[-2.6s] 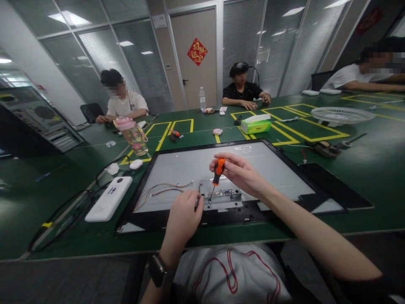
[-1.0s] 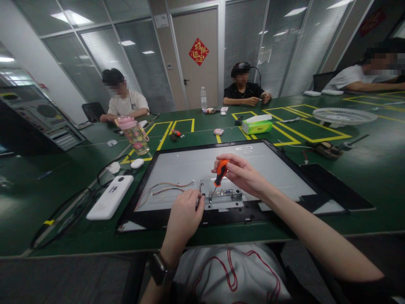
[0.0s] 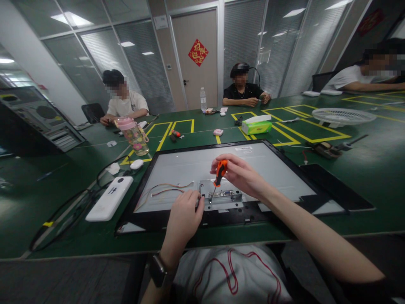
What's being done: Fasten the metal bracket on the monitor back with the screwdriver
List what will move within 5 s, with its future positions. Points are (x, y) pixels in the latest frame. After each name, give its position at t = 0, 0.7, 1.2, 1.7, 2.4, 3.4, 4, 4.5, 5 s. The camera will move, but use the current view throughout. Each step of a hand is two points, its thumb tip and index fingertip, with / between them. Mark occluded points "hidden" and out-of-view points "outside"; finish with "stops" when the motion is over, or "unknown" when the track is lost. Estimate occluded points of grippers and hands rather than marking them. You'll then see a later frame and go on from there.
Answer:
orange and black screwdriver: (218, 178) (218, 177) (217, 179) (218, 177) (219, 178) (233, 172) (230, 172) (241, 177) (248, 178)
right hand: (227, 163)/(218, 160) (226, 165)/(214, 156) (227, 165)/(215, 161) (227, 163)/(217, 159) (226, 166)/(219, 163) (233, 163)/(230, 151) (229, 168)/(223, 158) (247, 161)/(243, 159) (258, 161)/(249, 172)

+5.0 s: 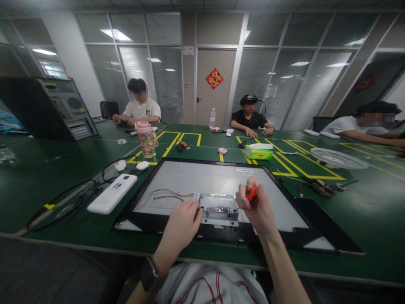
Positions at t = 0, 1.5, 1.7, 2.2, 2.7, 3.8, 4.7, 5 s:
right hand: (258, 183)/(249, 192) (258, 179)/(247, 192) (259, 183)/(248, 191) (256, 180)/(245, 190) (255, 183)/(247, 188) (251, 200)/(255, 179) stops

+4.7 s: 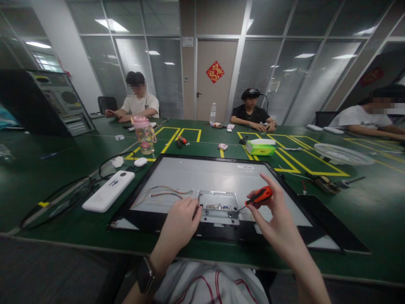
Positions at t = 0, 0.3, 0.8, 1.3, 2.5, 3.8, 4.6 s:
orange and black screwdriver: (255, 199) (257, 198) (258, 201) (266, 208) (278, 195) stops
left hand: (198, 207)/(198, 211) (198, 207)/(198, 212) (199, 207)/(199, 211) (198, 207)/(198, 212) (198, 211)/(206, 192) (200, 208)/(206, 187) (199, 212)/(208, 193)
right hand: (250, 201)/(259, 175) (251, 200)/(260, 178) (255, 201)/(260, 182) (265, 211)/(270, 207) (239, 216)/(227, 194) (238, 208)/(235, 192) (240, 214)/(236, 201)

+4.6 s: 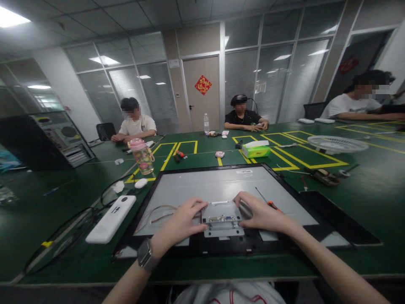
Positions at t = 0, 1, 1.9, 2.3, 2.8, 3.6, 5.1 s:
orange and black screwdriver: (269, 203) (276, 211) (258, 204) (218, 197) (230, 189) (235, 198) (227, 205)
metal bracket with circuit board: (222, 219) (224, 218) (221, 210) (222, 218) (223, 220) stops
left hand: (204, 227)/(210, 206) (218, 232)/(223, 227) (229, 233)/(243, 219) (208, 202)/(206, 197) (225, 187)/(219, 172) (232, 201)/(228, 183) (223, 191)/(226, 182)
right hand: (245, 223)/(238, 209) (277, 202)/(278, 206) (252, 208)/(247, 207) (239, 217)/(237, 219) (242, 229)/(228, 203) (238, 228)/(230, 206) (241, 227)/(231, 204)

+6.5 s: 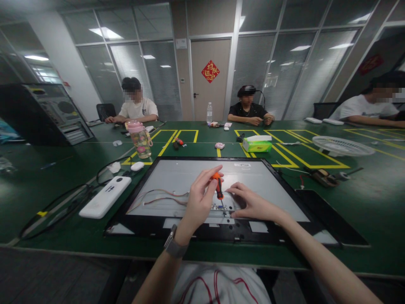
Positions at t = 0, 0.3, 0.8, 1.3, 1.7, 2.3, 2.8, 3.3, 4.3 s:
left hand: (216, 181)/(223, 168) (221, 183)/(224, 173) (213, 176)/(220, 169) (220, 182)/(221, 175) (213, 178)/(218, 167) (216, 180)/(217, 175) (215, 179)/(219, 173) (212, 178)/(220, 171) (219, 181)/(222, 176)

